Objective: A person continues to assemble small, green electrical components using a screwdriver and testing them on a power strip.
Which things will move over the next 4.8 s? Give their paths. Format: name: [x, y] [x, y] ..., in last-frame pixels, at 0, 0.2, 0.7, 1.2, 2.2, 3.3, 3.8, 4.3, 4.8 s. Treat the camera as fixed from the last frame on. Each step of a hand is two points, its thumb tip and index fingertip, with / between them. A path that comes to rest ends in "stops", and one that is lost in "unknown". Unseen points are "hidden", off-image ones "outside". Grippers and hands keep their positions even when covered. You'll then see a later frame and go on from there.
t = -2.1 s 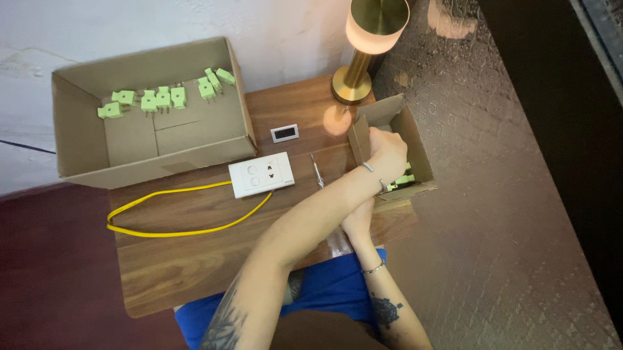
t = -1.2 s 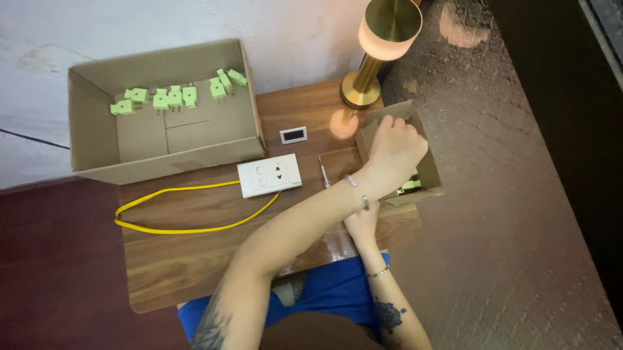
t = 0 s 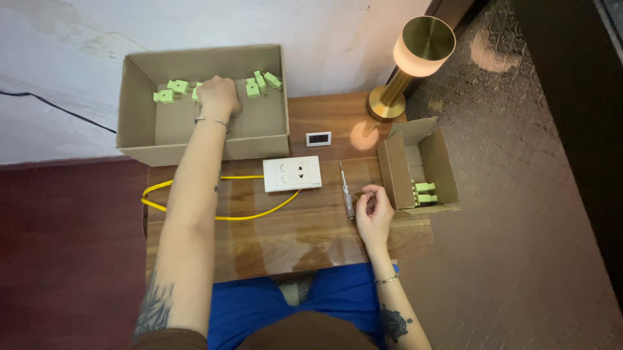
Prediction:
green plug: [233, 78] [233, 76] [291, 169] [308, 212] stops
clear-handled screwdriver: [347, 193] [347, 193] [347, 193] [347, 193] [345, 194] [319, 198] [310, 201] [312, 203] [321, 202]
left hand: [227, 94]/[225, 90] [231, 84]/[230, 68] [287, 182]/[293, 152] [304, 221]/[307, 203] stops
right hand: [362, 196]/[361, 190] [361, 196]/[360, 191] [360, 197]/[358, 191] [360, 197]/[358, 192] [344, 200]/[350, 201] [308, 200]/[311, 197] [301, 204]/[301, 201] [311, 206]/[298, 206] [306, 207]/[314, 200]

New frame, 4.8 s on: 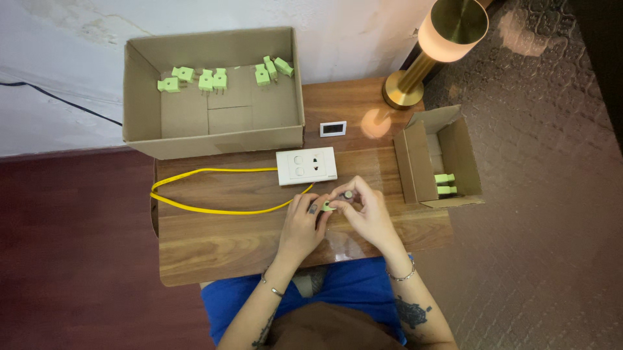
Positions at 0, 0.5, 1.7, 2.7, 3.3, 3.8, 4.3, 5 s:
right hand: [327, 201]/[335, 195] [327, 195]/[326, 193] [332, 196]/[322, 184] [325, 205]/[328, 189] [326, 207]/[325, 178] [332, 200]/[324, 193] [324, 207]/[329, 194] [323, 211]/[329, 184]

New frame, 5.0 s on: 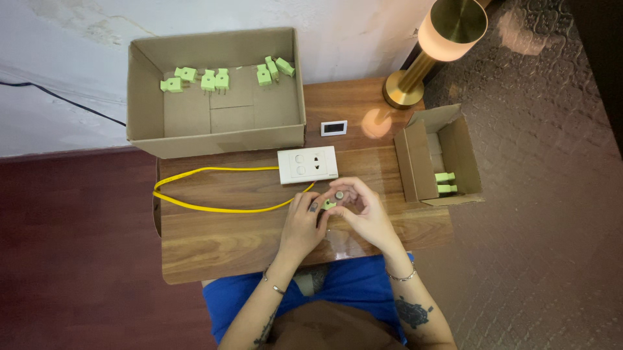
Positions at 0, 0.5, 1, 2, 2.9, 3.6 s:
right hand: [324, 209]/[330, 182] [337, 195]/[326, 185] [328, 203]/[335, 190] [333, 200]/[329, 190] [333, 199]/[330, 192] [326, 204]/[330, 193]

